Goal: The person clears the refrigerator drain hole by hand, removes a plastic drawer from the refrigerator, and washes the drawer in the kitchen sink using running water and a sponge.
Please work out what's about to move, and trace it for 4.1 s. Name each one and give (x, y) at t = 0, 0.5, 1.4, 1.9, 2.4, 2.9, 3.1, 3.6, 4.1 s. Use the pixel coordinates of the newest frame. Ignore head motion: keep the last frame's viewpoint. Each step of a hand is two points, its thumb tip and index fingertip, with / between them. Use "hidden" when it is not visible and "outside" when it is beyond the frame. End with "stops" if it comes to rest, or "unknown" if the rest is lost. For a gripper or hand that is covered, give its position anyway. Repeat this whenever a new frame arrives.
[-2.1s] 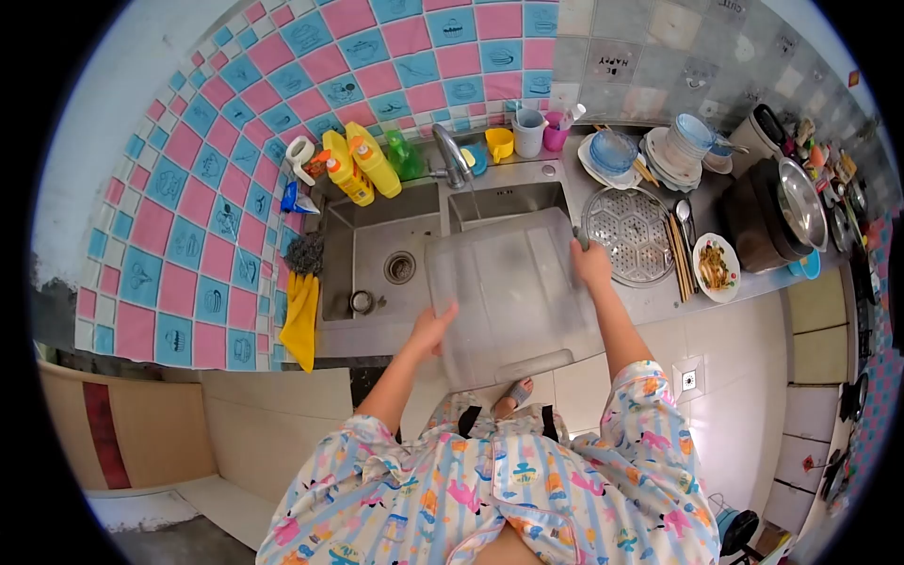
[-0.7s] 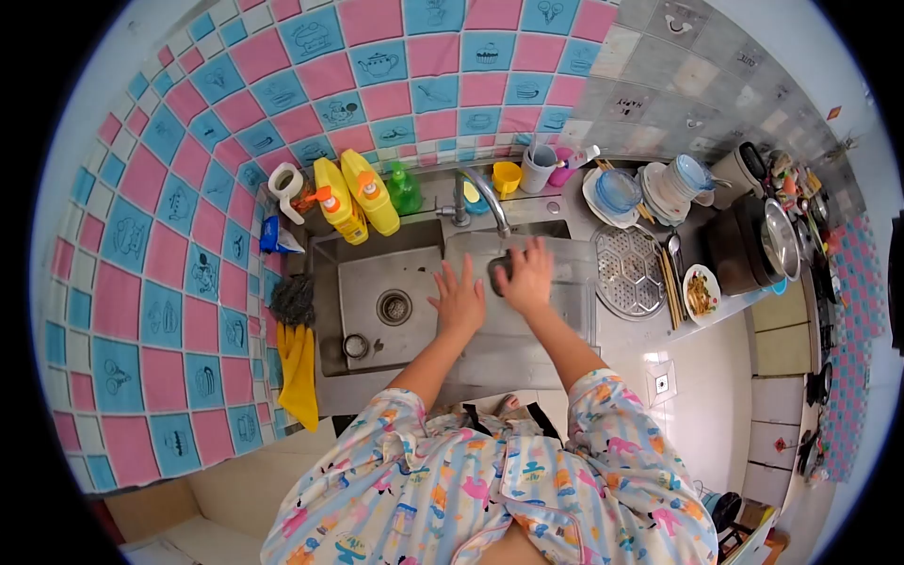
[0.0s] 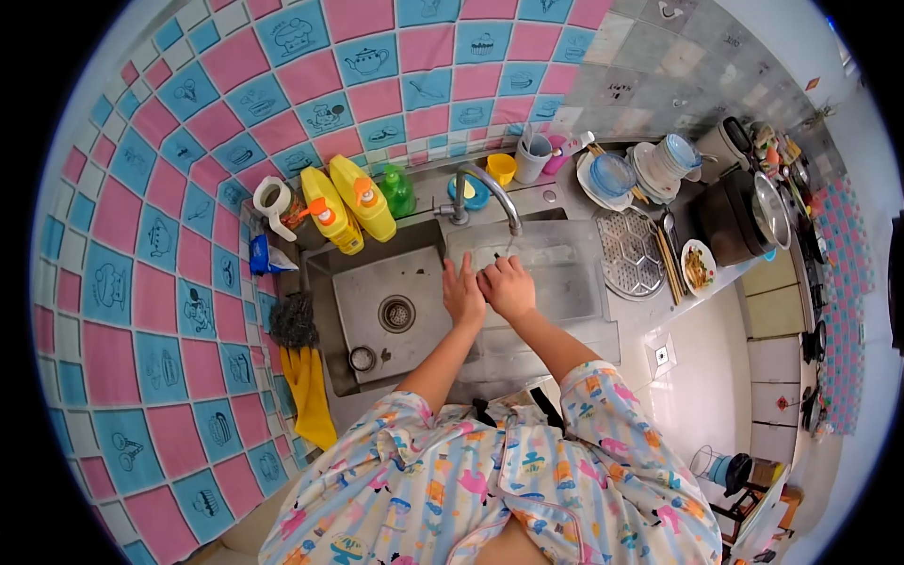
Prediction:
dark gray-green scouring cloth: (499, 263) (532, 257) (513, 282) (570, 237) (511, 242) (505, 219) (520, 227) (560, 250) (598, 268)
left hand: (468, 270)/(466, 254) (481, 273)/(464, 254) (482, 271)/(468, 251) (482, 271)/(466, 250) (482, 271)/(465, 252) (479, 271)/(462, 253) (478, 271)/(460, 253) (477, 270)/(451, 262) (444, 291)/(455, 304)
right hand: (483, 277)/(493, 278) (534, 248)/(544, 247) (510, 282)/(509, 253) (568, 235)/(574, 212) (508, 235)/(509, 220) (505, 214)/(514, 214) (463, 233)/(461, 218) (562, 259)/(562, 233) (597, 262)/(604, 255)

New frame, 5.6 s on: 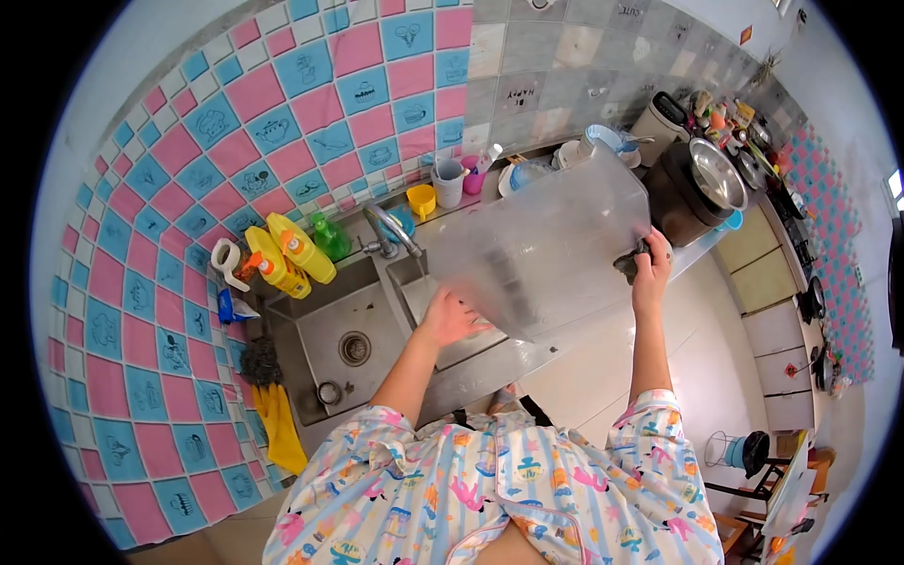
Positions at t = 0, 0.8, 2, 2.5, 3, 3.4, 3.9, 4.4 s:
clear plastic refrigerator drawer: (544, 251) (493, 296) (448, 317) (443, 314) (444, 312) (443, 309) (443, 313) (435, 311)
dark gray-green scouring cloth: (630, 261) (567, 291) (486, 311) (472, 340) (486, 335) (452, 345) (468, 291) (478, 252)
left hand: (456, 282)/(482, 284) (414, 346)/(400, 315) (382, 343)/(365, 319) (382, 346)/(367, 320) stops
right hand: (641, 253)/(642, 231) (588, 281)/(576, 277) (485, 316)/(484, 301) (478, 359)/(486, 343) (482, 351)/(495, 327) (451, 357)/(468, 339) (474, 304)/(482, 288) (471, 271)/(474, 264)

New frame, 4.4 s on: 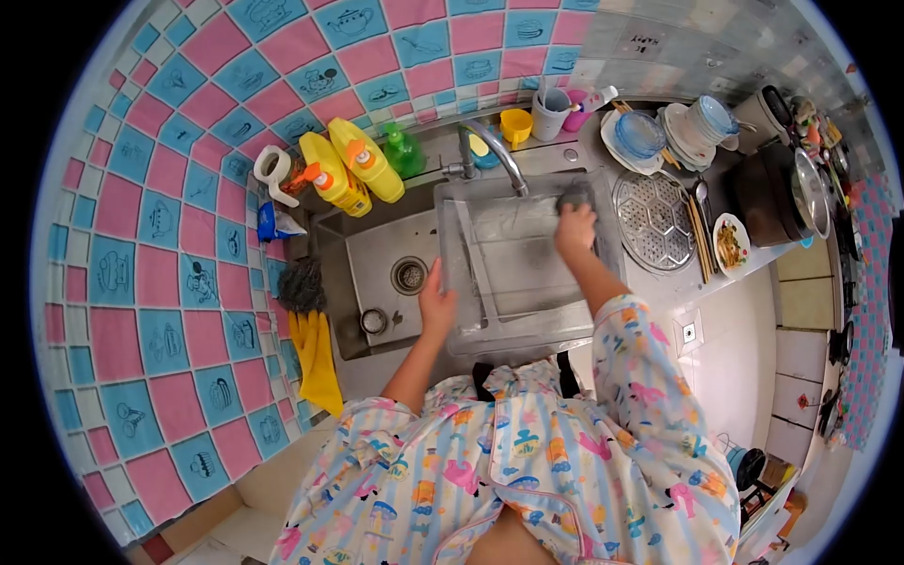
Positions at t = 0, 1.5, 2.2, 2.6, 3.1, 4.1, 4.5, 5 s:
clear plastic refrigerator drawer: (525, 260) (527, 260) (534, 259) (543, 250) stops
dark gray-green scouring cloth: (575, 199) (559, 208) (544, 265) (524, 290) (521, 287) (531, 268) (586, 278) (611, 286)
left hand: (451, 293)/(437, 258) (451, 289)/(440, 257) (464, 281)/(472, 250) (522, 258)/(543, 275) (538, 288)/(536, 279) (520, 269)/(524, 246) (454, 167)/(436, 144) (465, 203)/(445, 179)
right hand: (563, 218)/(567, 211) (529, 212)/(545, 200) (540, 288)/(538, 269) (537, 275)/(533, 260) (536, 274)/(524, 247) (527, 273)/(536, 271) (584, 279)/(584, 264) (602, 274)/(610, 265)

